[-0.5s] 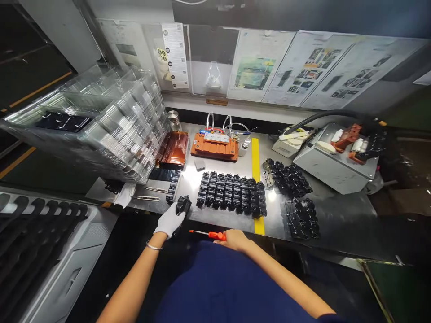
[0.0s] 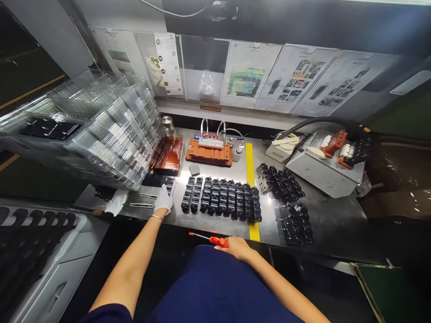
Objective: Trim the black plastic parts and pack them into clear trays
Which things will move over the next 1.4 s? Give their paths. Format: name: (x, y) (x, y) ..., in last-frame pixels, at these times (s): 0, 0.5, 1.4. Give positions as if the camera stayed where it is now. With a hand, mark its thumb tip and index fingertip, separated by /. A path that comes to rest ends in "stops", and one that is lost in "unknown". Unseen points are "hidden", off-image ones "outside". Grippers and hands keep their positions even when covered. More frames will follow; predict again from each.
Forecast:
red air blow gun: (218, 241) (179, 263) (154, 280)
black plastic part: (168, 188) (128, 264) (116, 268)
left hand: (175, 192)/(171, 189) (125, 255)/(137, 256) (106, 261)/(111, 258)
right hand: (215, 247)/(225, 251) (177, 274)/(192, 267) (150, 295)/(167, 284)

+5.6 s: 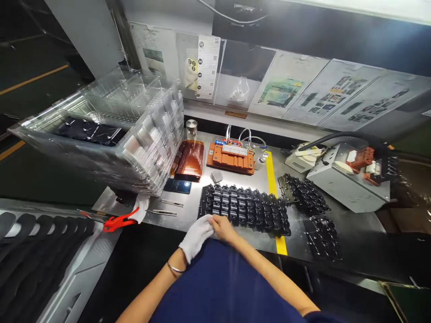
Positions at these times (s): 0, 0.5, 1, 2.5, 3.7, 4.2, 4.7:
black plastic part: (284, 217) (284, 217) (283, 215) (276, 208) stops
white work glove: (197, 236) (220, 215) (164, 205) (164, 205) (164, 205) (164, 205) hidden
amber film sheet: (190, 159) (190, 159) (190, 159) (194, 153) (199, 161) (196, 154) (196, 154)
amber film strip: hidden hidden hidden hidden (234, 163) (245, 164) (257, 162)
left hand: (211, 223)/(214, 216) (217, 208)/(217, 206) (191, 192)/(188, 188) (202, 163)/(201, 164) (191, 163)/(190, 168) (232, 155)/(232, 154) unknown
right hand: (209, 215)/(212, 224) (231, 196)/(230, 200) (281, 203)/(279, 212) (203, 164)/(199, 163) (249, 160)/(248, 167) (255, 166)/(251, 168) (267, 167)/(262, 168)

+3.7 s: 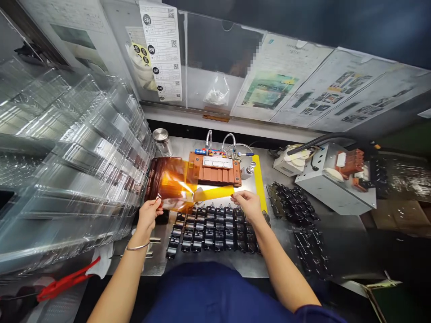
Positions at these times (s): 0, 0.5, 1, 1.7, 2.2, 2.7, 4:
amber film sheet: (174, 183) (166, 178) stops
amber film strip: (214, 193) (228, 190) (242, 187) (237, 189) (220, 163) stops
left hand: (161, 194)/(161, 200) (212, 176)/(212, 175) unknown
right hand: (231, 191)/(231, 196) (241, 193)/(236, 195) (254, 194)/(249, 195) (248, 186)/(243, 188) (234, 167)/(234, 170) (233, 166)/(235, 169) (236, 171)/(238, 175)

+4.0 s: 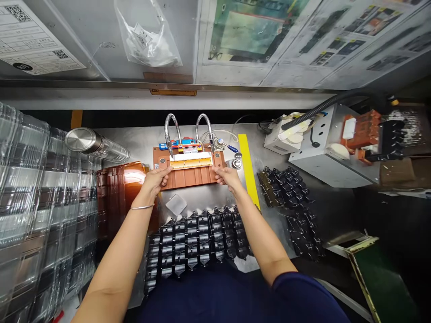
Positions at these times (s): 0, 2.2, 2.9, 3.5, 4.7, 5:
black plastic part: hidden (193, 178) (168, 239) hidden hidden hidden
left hand: (173, 167)/(168, 172) (181, 188)/(169, 178) outside unknown
right hand: (217, 169)/(220, 174) (210, 184)/(211, 168) (159, 298)/(155, 289) (118, 262)/(111, 241) (100, 259)/(99, 258) (98, 260)/(98, 262)

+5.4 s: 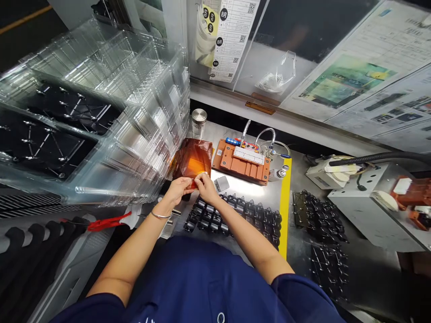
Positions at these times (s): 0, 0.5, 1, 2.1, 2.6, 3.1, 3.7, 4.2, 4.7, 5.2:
black plastic part: (276, 229) (276, 229) (276, 229) (276, 229) (276, 229) (276, 229) (276, 229) (280, 227) (261, 177) (251, 159)
amber film strip: hidden hidden (268, 186) (274, 179) (250, 157) (250, 157) (249, 158) (249, 157) (249, 157) hidden
left hand: (190, 178)/(192, 180) (193, 183)/(192, 182) (182, 174)/(181, 173) (291, 168)/(285, 168) unknown
right hand: (196, 179)/(193, 183) (198, 183)/(198, 188) (282, 190)/(278, 192) (286, 180)/(282, 181) (263, 163)/(265, 165) (262, 162)/(267, 165) (262, 162)/(266, 165) (277, 211)/(282, 208) (263, 188)/(261, 178) (274, 161)/(272, 160)

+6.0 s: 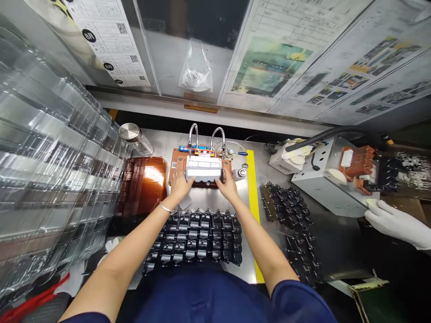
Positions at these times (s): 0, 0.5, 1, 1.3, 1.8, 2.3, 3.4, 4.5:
black plastic part: (203, 171) (195, 213) outside outside outside outside outside hidden
amber film strip: hidden hidden hidden hidden hidden hidden (195, 202) (224, 193)
left hand: (192, 177)/(185, 170) (169, 236)/(180, 234) unknown
right hand: (216, 180)/(220, 169) (180, 252)/(177, 240) (150, 225)/(146, 209) (144, 216)/(139, 208) (136, 237)/(128, 225) (113, 236)/(115, 231) (214, 201)/(217, 199) (240, 191)/(234, 192)

